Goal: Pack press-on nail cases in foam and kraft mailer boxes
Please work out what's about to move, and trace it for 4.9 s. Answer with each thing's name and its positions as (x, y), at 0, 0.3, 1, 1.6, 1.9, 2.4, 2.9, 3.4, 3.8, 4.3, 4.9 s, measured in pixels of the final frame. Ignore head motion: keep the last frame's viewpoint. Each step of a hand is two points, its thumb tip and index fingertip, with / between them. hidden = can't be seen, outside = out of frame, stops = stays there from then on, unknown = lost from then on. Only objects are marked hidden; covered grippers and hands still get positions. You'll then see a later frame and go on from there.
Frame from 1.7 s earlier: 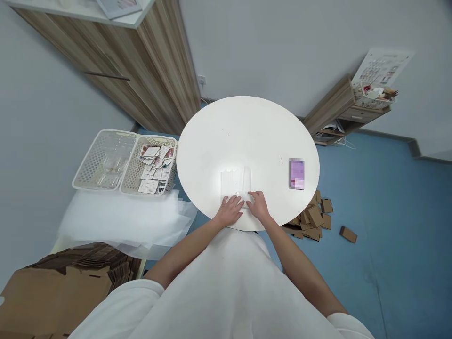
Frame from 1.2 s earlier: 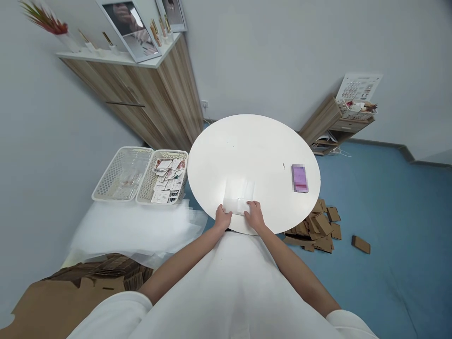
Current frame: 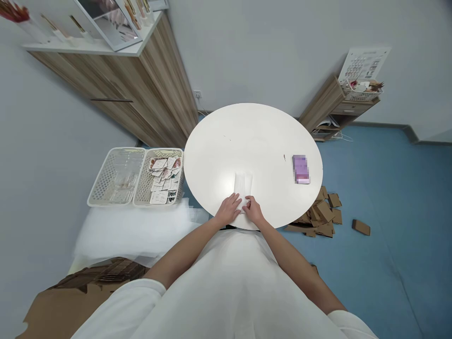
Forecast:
nail case wrapped in white foam: (243, 191) (242, 193) (244, 205) (245, 202) (246, 202) (246, 202) (218, 188) (196, 169) (193, 166) stops
left hand: (239, 211)/(243, 202) (240, 213)/(245, 201) (242, 216)/(242, 211) (237, 209)/(236, 201) (239, 209)/(239, 203) (242, 211)/(240, 202) (217, 201)/(210, 193) (199, 183)/(192, 173) (199, 181)/(191, 171) (202, 198)/(198, 189) (210, 230)/(205, 223)
right hand: (246, 207)/(245, 199) (240, 216)/(241, 199) (248, 217)/(245, 217) (253, 203)/(256, 194) (250, 213)/(255, 203) (248, 213)/(250, 203) (224, 199)/(225, 187) (196, 180)/(201, 170) (194, 176)/(198, 167) (207, 188)/(209, 178) (209, 212)/(208, 209)

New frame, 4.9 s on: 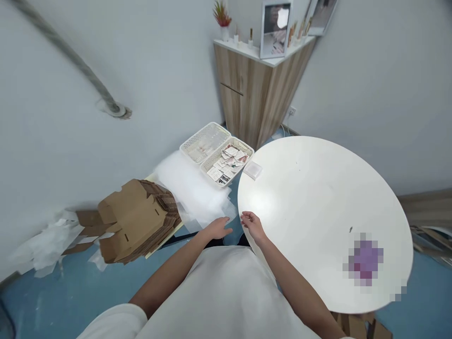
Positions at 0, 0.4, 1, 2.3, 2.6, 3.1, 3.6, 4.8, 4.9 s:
kraft mailer box: (132, 219) (132, 219) (132, 219) (123, 215) (128, 216) (200, 190) (292, 220) (309, 227) (308, 226)
left hand: (233, 231)/(232, 221) (203, 229)/(204, 218) (167, 223)/(168, 216) (134, 227)/(142, 224) (149, 232)/(157, 227) (187, 214)/(175, 204) (259, 221)/(256, 216) (283, 222)/(278, 208) (282, 226)/(279, 208)
right hand: (244, 217)/(243, 214) (215, 214)/(216, 211) (173, 220)/(176, 210) (144, 216)/(151, 208) (155, 210)/(159, 203) (226, 209)/(230, 203) (315, 246)/(313, 239) (321, 260)/(330, 255) (318, 263)/(332, 262)

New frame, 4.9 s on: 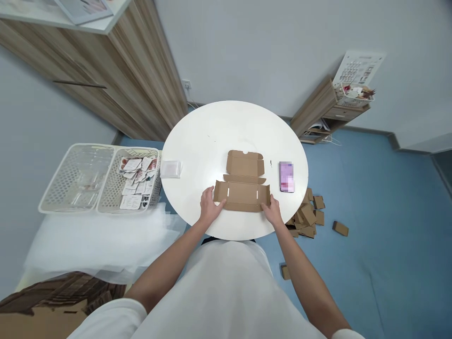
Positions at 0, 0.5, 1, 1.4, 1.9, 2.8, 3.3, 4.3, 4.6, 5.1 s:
kraft mailer box: (244, 184) (244, 183) (242, 177) (242, 181) (236, 183) (233, 196) (231, 195) (229, 196) stops
left hand: (225, 200)/(214, 187) (233, 214)/(236, 201) (235, 205)/(233, 180) (231, 206)/(232, 177) (231, 210)/(228, 181) (217, 215)/(200, 196) (210, 210)/(206, 199) (213, 208)/(212, 204) (211, 211)/(211, 206) (219, 223)/(212, 196)
right hand: (263, 204)/(271, 194) (264, 182)/(268, 174) (260, 171)/(260, 166) (257, 179)/(255, 175) (254, 180)/(257, 173) (243, 218)/(242, 195) (241, 217)/(241, 195) (235, 220)/(237, 195) (234, 226)/(238, 196) (233, 228)/(235, 199)

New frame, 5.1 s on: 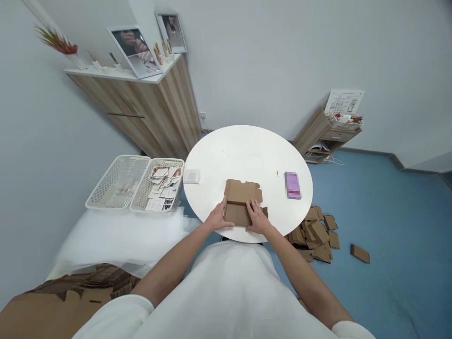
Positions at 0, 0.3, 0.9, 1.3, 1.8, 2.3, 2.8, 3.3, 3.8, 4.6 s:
nail case wrapped in white foam: (191, 176) (191, 176) (191, 176) (191, 176) (191, 176) (191, 176) (191, 176) (191, 178) (198, 181) (245, 188)
kraft mailer box: (241, 203) (241, 205) (247, 203) (249, 202) (249, 200) (249, 188) (251, 185) stops
left hand: (233, 225)/(226, 200) (233, 229)/(230, 200) (242, 227)/(236, 200) (244, 226)/(237, 200) (240, 215)/(234, 208) (245, 202)/(239, 194) (231, 200)/(223, 192) (198, 188)/(188, 183) (193, 188)/(189, 186) (238, 192)/(240, 191)
right hand: (245, 232)/(247, 203) (245, 228)/(252, 204) (261, 215)/(265, 209) (263, 217)/(263, 214) (264, 216)/(263, 213) (264, 205)/(264, 200) (264, 200)/(267, 194) (203, 183)/(208, 181) (201, 183)/(205, 182) (250, 194)/(252, 191)

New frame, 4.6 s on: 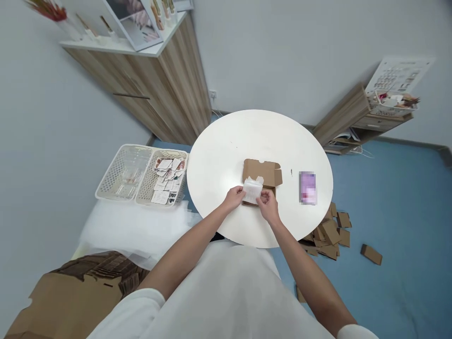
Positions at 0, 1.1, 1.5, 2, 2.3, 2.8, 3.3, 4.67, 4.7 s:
kraft mailer box: (260, 182) (260, 182) (261, 186) (260, 198) (258, 205) (250, 202) (246, 203) (241, 204) (241, 204)
right hand: (256, 198)/(260, 193) (289, 179)/(280, 180) (287, 182)/(277, 178) (289, 195)/(277, 191) (275, 210)/(272, 202) (257, 217)/(262, 204) (253, 223)/(261, 210) (260, 206)/(259, 203) (260, 206)/(259, 203)

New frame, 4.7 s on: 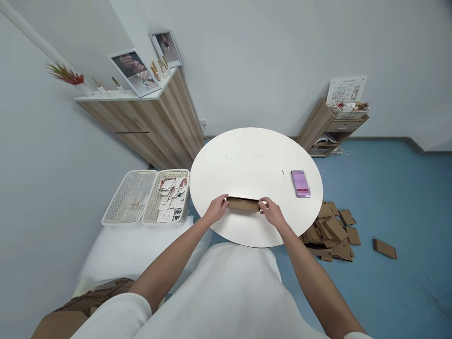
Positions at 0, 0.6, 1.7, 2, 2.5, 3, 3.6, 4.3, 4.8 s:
kraft mailer box: (243, 204) (243, 204) (250, 214) (251, 212) (324, 221) (407, 228) (367, 203) hidden hidden
left hand: (227, 203)/(229, 196) (229, 205)/(230, 197) (240, 218)/(236, 209) (240, 216)/(237, 207) (310, 227)/(300, 209) (379, 232)/(370, 212) (320, 215)/(315, 208) (237, 239)/(234, 232) (210, 258)/(208, 251)
right hand: (260, 203)/(259, 202) (259, 206)/(260, 201) (264, 218)/(267, 213) (263, 221)/(261, 214) (337, 234)/(335, 230) (420, 259)/(421, 257) (338, 222)/(332, 215) (260, 232)/(257, 230) (226, 226)/(226, 226)

